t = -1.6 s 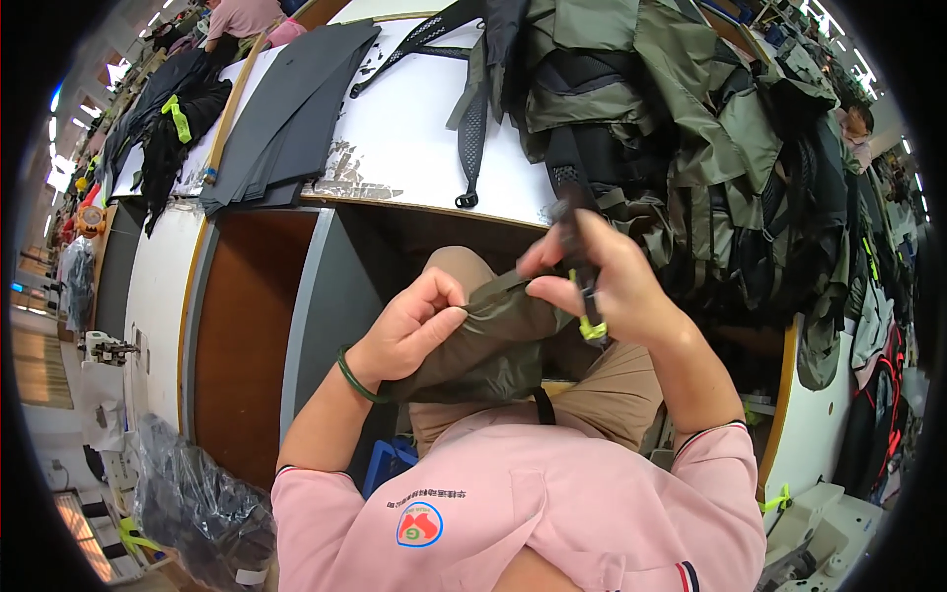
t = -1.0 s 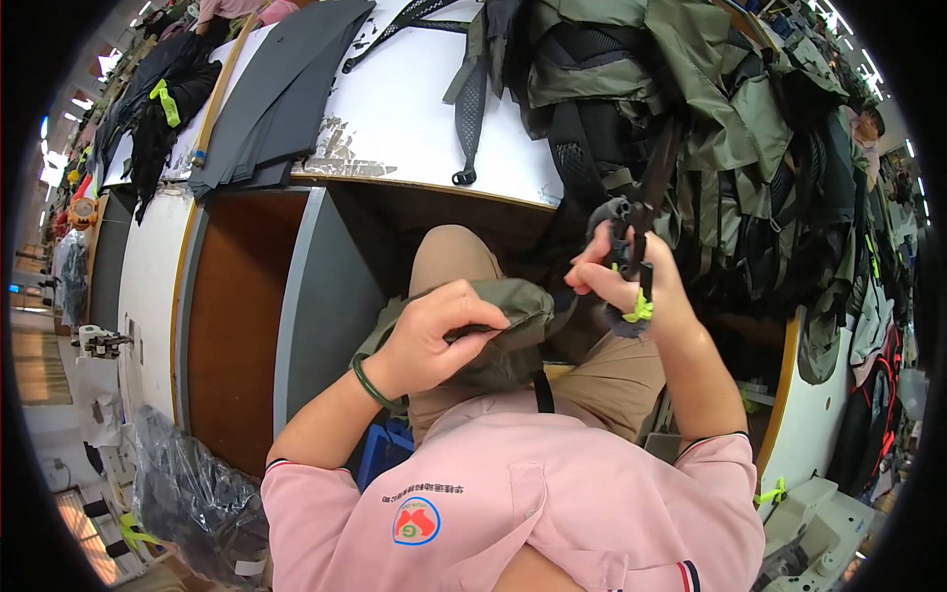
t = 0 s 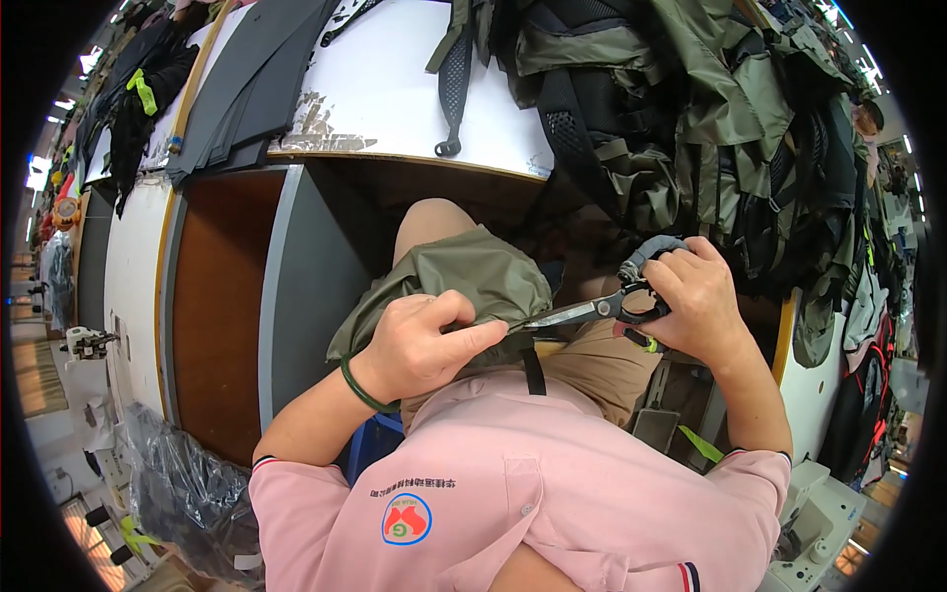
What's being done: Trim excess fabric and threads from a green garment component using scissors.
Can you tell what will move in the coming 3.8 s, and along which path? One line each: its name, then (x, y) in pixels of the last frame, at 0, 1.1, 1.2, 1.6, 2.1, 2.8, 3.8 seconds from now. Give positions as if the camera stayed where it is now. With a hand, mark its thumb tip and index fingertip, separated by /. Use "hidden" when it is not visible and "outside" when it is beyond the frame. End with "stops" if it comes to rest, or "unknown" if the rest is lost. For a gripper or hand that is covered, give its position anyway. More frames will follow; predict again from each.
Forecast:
large black scissors with wrapped handles: (607, 306) (610, 278) (610, 278) (604, 287) (606, 280) (608, 273) (573, 298)
olive green and black fabric component: (459, 293) (487, 338) (487, 339) (489, 344) (487, 345) (488, 347) (489, 339)
left hand: (479, 337)/(502, 330) (503, 323)/(522, 297) (504, 322)/(523, 296) (508, 327)/(525, 303) (505, 325)/(521, 303) (504, 333)/(524, 310) (496, 345)/(493, 326)
right hand: (633, 307)/(658, 285) (642, 291)/(667, 248) (641, 290)/(665, 250) (640, 283)/(655, 250) (642, 277)/(663, 251) (640, 278)/(666, 251) (589, 349)/(615, 285)

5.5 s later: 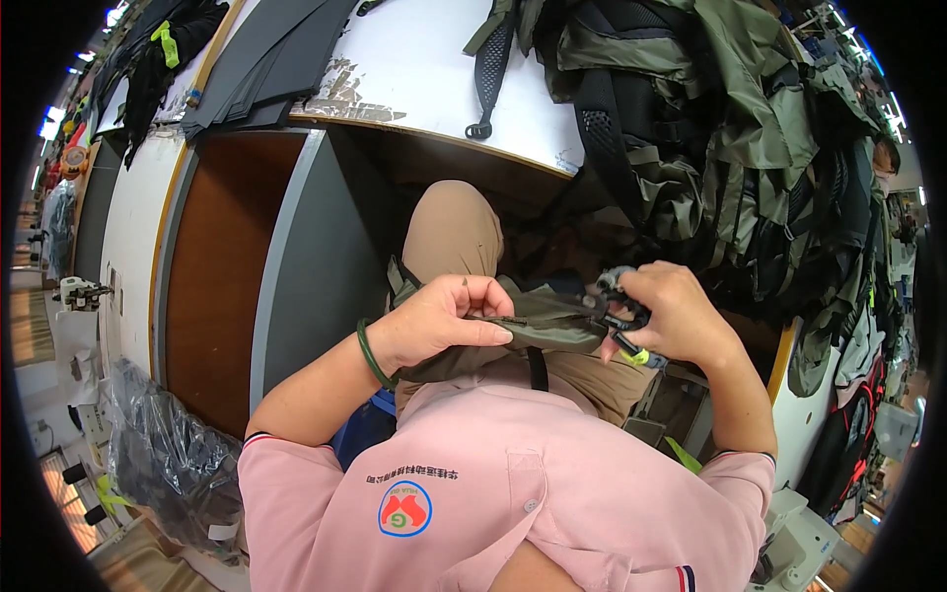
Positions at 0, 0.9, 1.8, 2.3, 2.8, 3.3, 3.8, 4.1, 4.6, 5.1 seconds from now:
large black scissors with wrapped handles: (595, 305) (599, 283) (588, 328) (596, 316) (597, 303) (595, 300) (623, 301) (616, 300) (511, 320) (602, 294)
olive green and black fabric component: (511, 326) (505, 326) (500, 281) (504, 280) (499, 282) (504, 280) (481, 285) (486, 302) (473, 322) (483, 294)
left hand: (508, 344)/(509, 322) (499, 317)/(514, 295) (472, 325)/(475, 329) (485, 326)/(483, 333) (487, 324)/(485, 331) (469, 324)/(462, 314) (437, 327)/(441, 333) (455, 347)/(451, 342) (487, 347)/(477, 336) (467, 330)/(466, 330)
right hand: (602, 353)/(636, 307) (643, 266)/(655, 256) (604, 331)/(618, 312) (632, 308)/(651, 294) (635, 292)/(654, 281) (598, 315)/(615, 299) (612, 321)/(638, 306) (616, 317)/(632, 301) (519, 351)/(528, 312) (617, 307)/(649, 284)

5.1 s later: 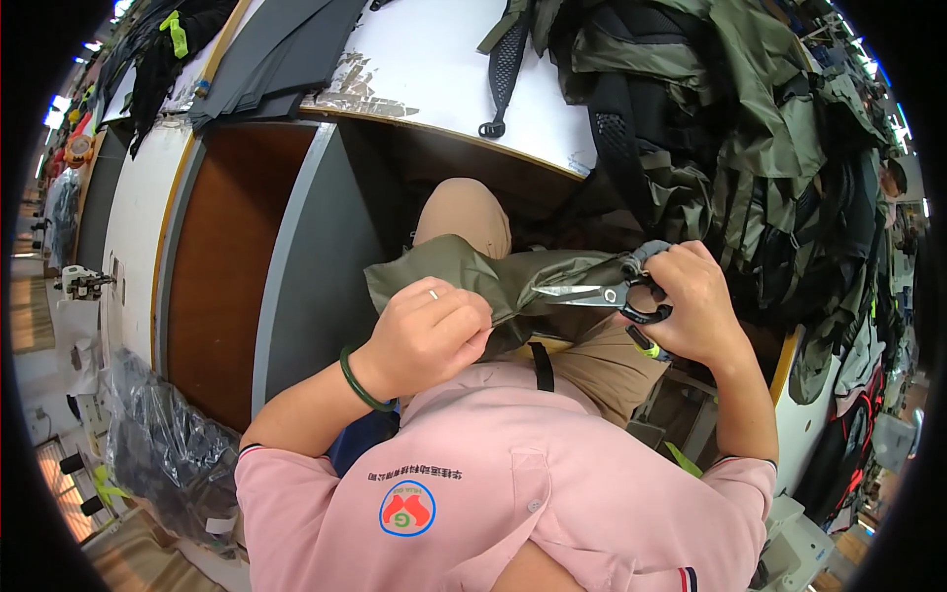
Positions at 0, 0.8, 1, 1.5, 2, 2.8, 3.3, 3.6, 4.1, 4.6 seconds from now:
large black scissors with wrapped handles: (613, 296) (614, 302) (608, 289) (599, 208) (620, 248) (574, 307) (569, 316) (571, 322) (572, 321) (598, 322)
olive green and black fabric component: (496, 293) (505, 295) (511, 296) (500, 307) (510, 314) (513, 320) (517, 315) (500, 309) (511, 319) (518, 328)
left hand: (479, 329)/(478, 329) (485, 334)/(492, 337) (499, 334)/(503, 330) (474, 325)/(475, 300) (471, 319)/(478, 289) (498, 343)/(493, 316) (495, 331)/(486, 323) (469, 334)/(461, 345) (494, 342)/(475, 329) (497, 336)/(518, 320)
right hand: (627, 310)/(660, 288) (639, 327)/(658, 306) (572, 333)/(596, 295) (546, 291)/(562, 264) (586, 297)/(610, 270) (599, 327)/(623, 290) (554, 346)/(576, 325) (552, 355)/(577, 331) (553, 353)/(576, 331) (602, 361)/(633, 319)

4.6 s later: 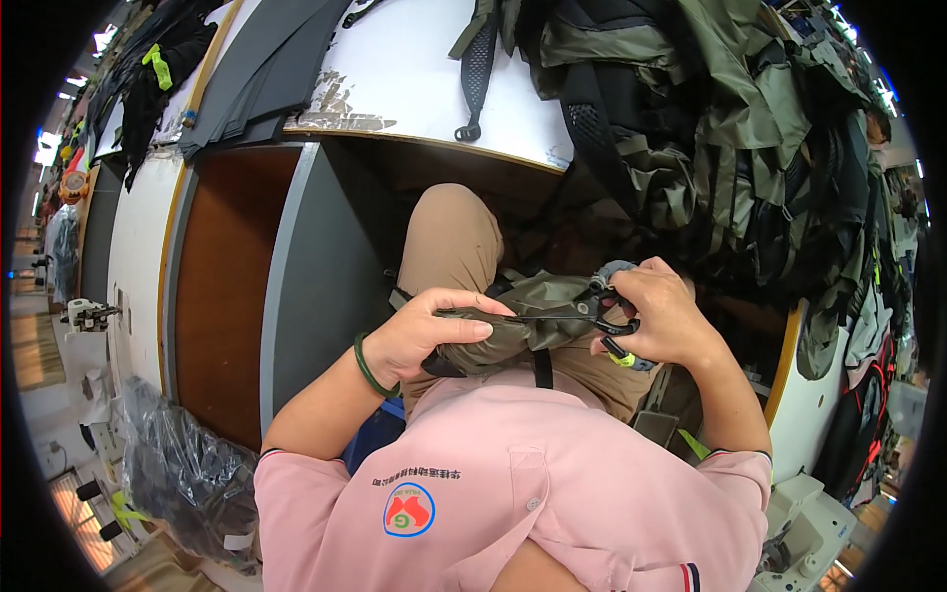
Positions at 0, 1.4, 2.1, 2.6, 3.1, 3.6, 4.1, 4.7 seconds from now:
large black scissors with wrapped handles: (589, 314) (595, 264) (573, 268) (569, 195) (523, 140) (514, 195) (599, 220) (595, 170)
olive green and black fabric component with mesh straps: (505, 15) (505, 15) outside (474, 94) (462, 186) (469, 185) (491, 148) (358, 258)
left hand: (487, 334)/(508, 317) (361, 434)/(371, 425) outside (380, 260)/(398, 238) (375, 263)/(364, 242) (537, 131)/(480, 92) (402, 66)/(421, 49) (224, 188)/(280, 127)
right hand: (596, 352)/(624, 308) (586, 310)/(616, 276) (552, 310)/(573, 284) (533, 218)/(548, 204) (497, 156)/(523, 153) (482, 206)/(491, 202) (554, 242)/(575, 227) (576, 223)/(530, 197)

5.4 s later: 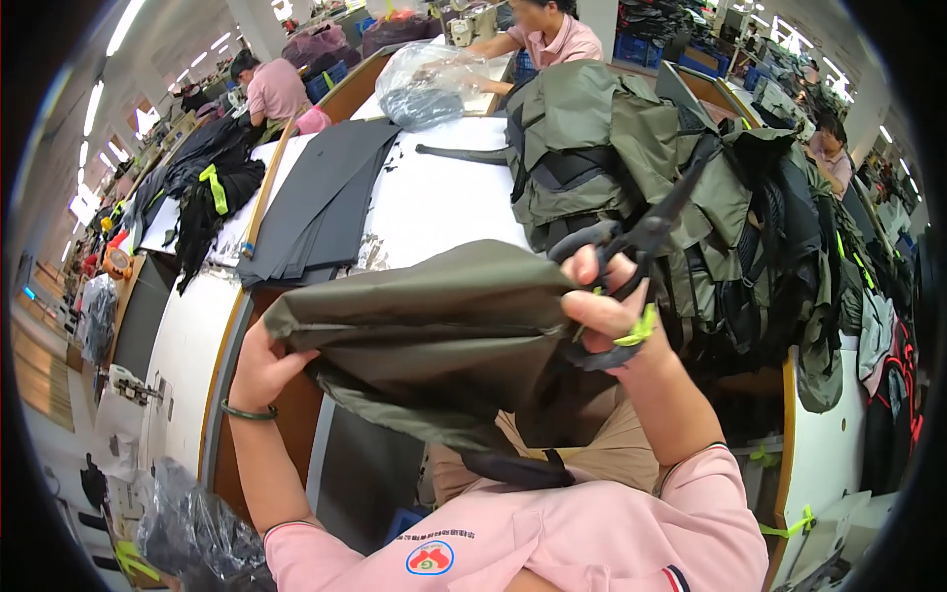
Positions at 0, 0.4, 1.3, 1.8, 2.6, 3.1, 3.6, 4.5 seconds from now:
large black scissors with wrapped handles: (642, 240) (555, 294) (550, 354) (620, 344) (606, 391) (610, 369) (557, 340) (563, 398)
olive green and black fabric component with mesh straps: (444, 343) (447, 400) (474, 398) (483, 384) (475, 373) (472, 375) (478, 409) (475, 419)
left hand: (317, 358)/(313, 306) (438, 371)/(443, 358) (514, 388)/(504, 377) (498, 402)/(495, 400) (495, 418)/(489, 424) (492, 416)/(490, 417) (493, 420)/(483, 402) (509, 431)/(502, 417)
right hand: (564, 306)/(584, 279) (511, 354)/(522, 339) (534, 382)/(544, 351) (563, 377)/(576, 364) (630, 412)/(648, 369) (618, 397)/(635, 359) (548, 402)/(555, 397) (586, 428)/(608, 389)

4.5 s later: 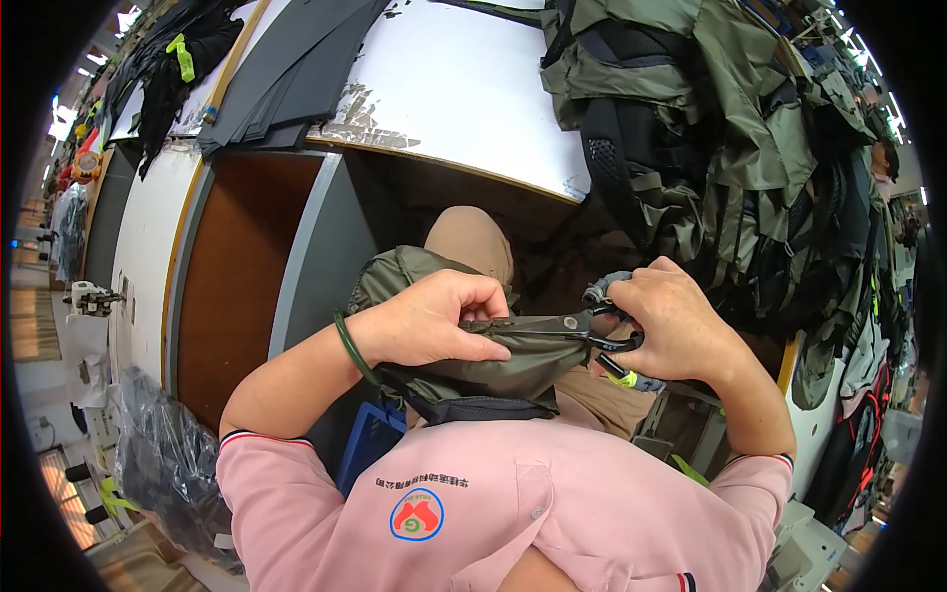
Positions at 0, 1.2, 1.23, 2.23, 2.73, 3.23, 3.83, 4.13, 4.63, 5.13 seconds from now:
large black scissors with wrapped handles: (574, 324) (605, 335) (604, 336) (607, 284) (619, 263) (606, 263) (615, 262) (620, 256) (595, 305) (597, 295)
olive green and black fabric component with mesh straps: (466, 352) (465, 325) (466, 325) (471, 318) (468, 328) (479, 350) (478, 351) (480, 355) stops
left hand: (504, 358)/(497, 338) (473, 335)/(472, 343) (474, 336)/(473, 344) (484, 332)/(482, 333) (488, 330)/(479, 319) (498, 349)/(499, 322) (502, 316)/(498, 327) (503, 332)/(503, 329) (495, 338)/(508, 318) (497, 344)/(509, 325)
right hand: (597, 368)/(630, 325) (634, 332)/(652, 312) (637, 331)/(654, 312) (586, 333)/(615, 304) (550, 324)/(571, 305) (564, 325)/(584, 308) (566, 322)/(580, 308) (567, 311)/(586, 297) (625, 300)/(647, 279) (638, 287)/(658, 279)

